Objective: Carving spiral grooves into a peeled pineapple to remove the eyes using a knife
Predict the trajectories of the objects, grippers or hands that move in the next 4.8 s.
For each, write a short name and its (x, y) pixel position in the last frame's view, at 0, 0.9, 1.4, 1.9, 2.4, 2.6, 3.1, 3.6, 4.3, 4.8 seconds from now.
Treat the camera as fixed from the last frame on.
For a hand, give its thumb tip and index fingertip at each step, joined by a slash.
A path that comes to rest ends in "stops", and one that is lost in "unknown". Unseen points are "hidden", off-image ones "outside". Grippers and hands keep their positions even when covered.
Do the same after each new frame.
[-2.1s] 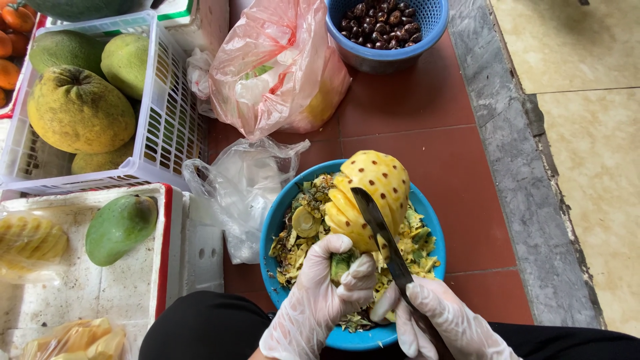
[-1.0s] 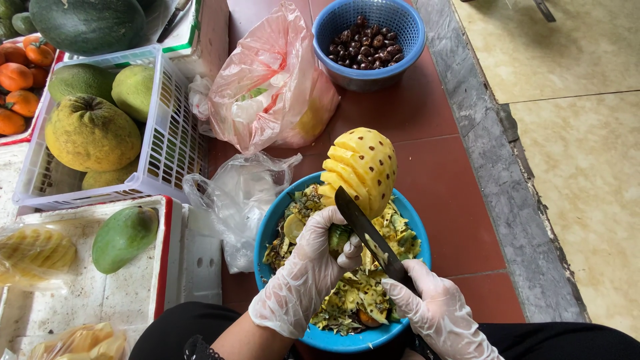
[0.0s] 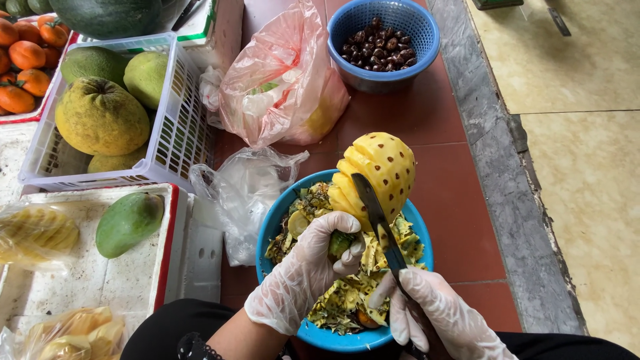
peeled yellow pineapple: (373, 180) (350, 167) (349, 162) (365, 181) (371, 183) (387, 195) (394, 202) (376, 190) (385, 199) (392, 207)
large dark-bladed knife: (393, 255) (403, 273) (429, 279) (396, 266) (399, 266) (399, 258) (403, 260) (425, 271) (416, 268) (413, 259)
left hand: (349, 225)/(354, 231) (340, 221)/(345, 205) (334, 212)/(342, 217) (336, 225)/(347, 243) (341, 234)/(344, 255) (351, 246)/(359, 262) (358, 258)/(372, 252) (344, 239)/(345, 262) (343, 244)/(366, 255) (352, 249)/(347, 272)
right hand: (407, 267)/(379, 303) (418, 302)/(390, 319) (438, 299)/(413, 312) (397, 294)/(398, 274) (397, 290)/(397, 281) (396, 280)/(396, 273) (402, 287)/(396, 278) (444, 298)/(398, 316) (433, 294)/(391, 313) (428, 282)/(387, 304)

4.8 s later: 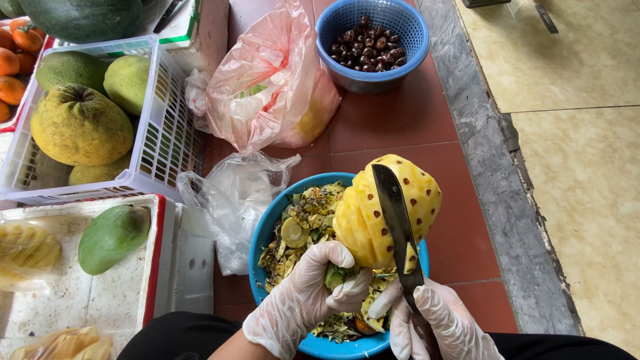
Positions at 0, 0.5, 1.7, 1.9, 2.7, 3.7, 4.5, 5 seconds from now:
peeled yellow pineapple: (386, 211) (388, 212) (366, 200) (366, 198) (367, 204) (383, 221) (380, 223) (386, 232)
large dark-bladed knife: (408, 263) (410, 261) (422, 274) (420, 275) (400, 282) (402, 270) (418, 279) (417, 273)
left hand: (345, 256)/(342, 281) (352, 268)/(364, 264) (344, 257)/(349, 228) (345, 256)/(348, 227) (333, 248)/(341, 269) (348, 274)/(371, 267) (341, 269)/(349, 284) (346, 279)/(357, 286)
right hand: (424, 287)/(383, 310) (423, 287)/(386, 304) (438, 292)/(403, 324) (433, 294)/(402, 318) (399, 314)/(397, 296) (400, 295)/(394, 279) (429, 302)/(395, 324) (432, 289)/(391, 316)

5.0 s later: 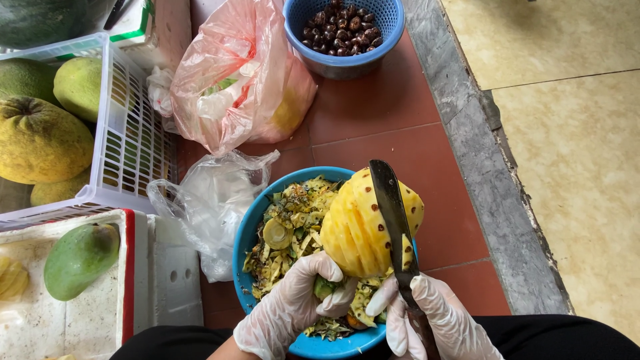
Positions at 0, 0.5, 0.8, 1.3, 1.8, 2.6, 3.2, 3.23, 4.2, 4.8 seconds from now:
peeled yellow pineapple: (370, 222) (371, 221) (356, 204) (361, 208) (365, 214) (377, 215) (365, 215) (366, 215) (367, 222) (353, 203)
large dark-bladed knife: (404, 262) (405, 253) (420, 267) (404, 265) (403, 267) (420, 270) (423, 266) (423, 266) (425, 260) (436, 259)
left hand: (332, 274)/(344, 280) (338, 274)/(351, 265) (334, 263)/(341, 234) (336, 268)/(348, 236) (341, 267)/(349, 222) (358, 270)/(350, 211) (341, 271)/(354, 245) (341, 271)/(354, 244) (354, 270)/(350, 216) (328, 258)/(335, 216)
right hand: (420, 277)/(380, 307) (421, 260)/(381, 298) (426, 283)/(403, 293) (400, 292)/(400, 280) (404, 293)/(392, 290) (422, 301)/(393, 287) (440, 288)/(393, 308) (441, 288)/(392, 310) (444, 276)/(394, 289) (445, 278)/(405, 302)

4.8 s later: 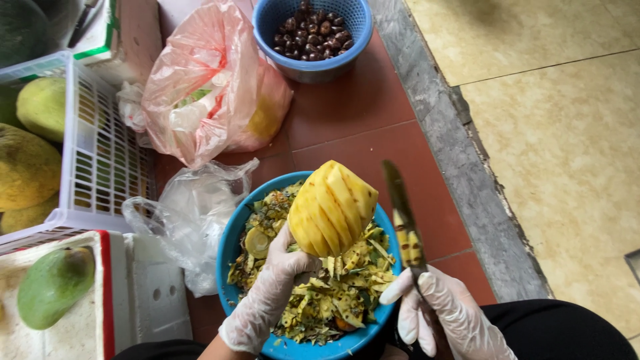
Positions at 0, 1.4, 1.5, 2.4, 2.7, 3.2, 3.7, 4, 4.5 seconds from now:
peeled yellow pineapple: (332, 208) (334, 210) (334, 209) (344, 216) (328, 207) (327, 205) (336, 211) stops
large dark-bladed knife: (415, 258) (418, 267) (433, 246) (430, 215) (409, 233) (375, 262) (371, 260) (366, 244) (388, 263)
left hand: (311, 265)/(316, 222) (314, 266)/(323, 238) (313, 266)/(323, 238) (327, 279)/(320, 202) (319, 272)/(314, 207) (319, 271)/(312, 207) (321, 277)/(309, 201) (323, 272)/(300, 194) (319, 281)/(321, 208)
right hand: (424, 276)/(388, 303) (436, 281)/(383, 309) (448, 254)/(387, 273) (433, 217)/(388, 227) (402, 259)/(377, 265) (377, 288)/(381, 283) (368, 283)/(373, 270) (363, 263)/(357, 272) (408, 270)/(365, 306)

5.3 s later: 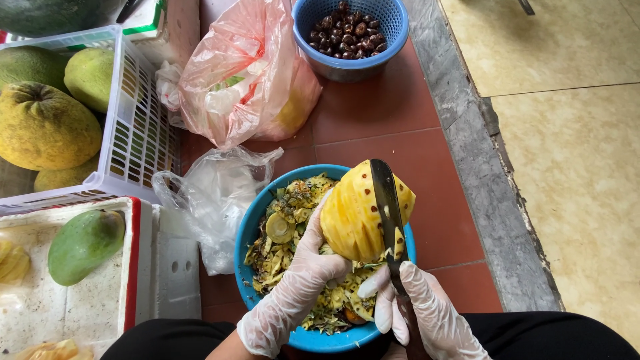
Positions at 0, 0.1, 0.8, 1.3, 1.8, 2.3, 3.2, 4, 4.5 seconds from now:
peeled yellow pineapple: (366, 211) (367, 213) (355, 197) (353, 192) (354, 197) (357, 195) (351, 199) (340, 185) (341, 191)
large dark-bladed knife: (397, 254) (396, 251) (383, 267) (386, 260) (380, 253) (383, 245) (395, 243) (389, 245) (380, 244)
left hand: (341, 271)/(340, 197) (342, 271)/(338, 196) (331, 246)/(304, 182) (339, 238)/(310, 182) (343, 240)/(317, 187) (344, 242)/(317, 182) (335, 243)/(314, 185) (328, 242)/(320, 189) (344, 236)/(315, 186)
right hand: (412, 259)/(368, 290) (410, 257)/(367, 290) (383, 294)/(379, 284) (386, 286)/(379, 281) (374, 277)/(371, 268) (390, 266)/(371, 262) (418, 246)/(367, 261) (385, 265)/(381, 266) (377, 265)/(373, 267)

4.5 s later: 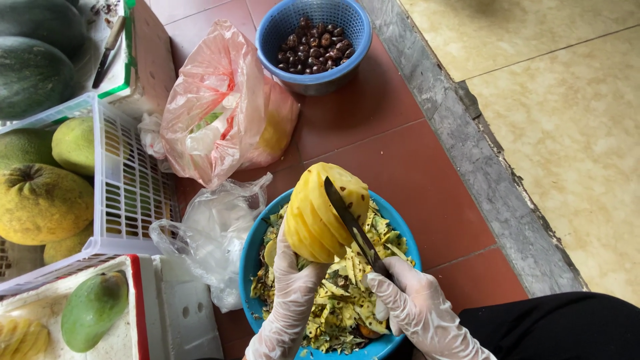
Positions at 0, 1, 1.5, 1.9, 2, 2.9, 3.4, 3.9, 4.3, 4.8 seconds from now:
peeled yellow pineapple: (325, 212) (335, 216) (333, 218) (337, 222) (344, 231) (333, 214) (338, 220) (347, 222) stops
large dark-bladed knife: (372, 258) hidden hidden hidden (396, 246) (383, 274) (377, 268) (374, 256) (397, 269) (389, 265)
left hand: (335, 256)/(299, 212) (341, 264)/(312, 216) (341, 264)/(310, 217) (340, 269)/(314, 216) (343, 273)/(317, 216) (323, 272)/(326, 229) (326, 283)/(326, 229) (326, 287)/(316, 210) (325, 280)/(331, 228) (322, 281)/(335, 240)

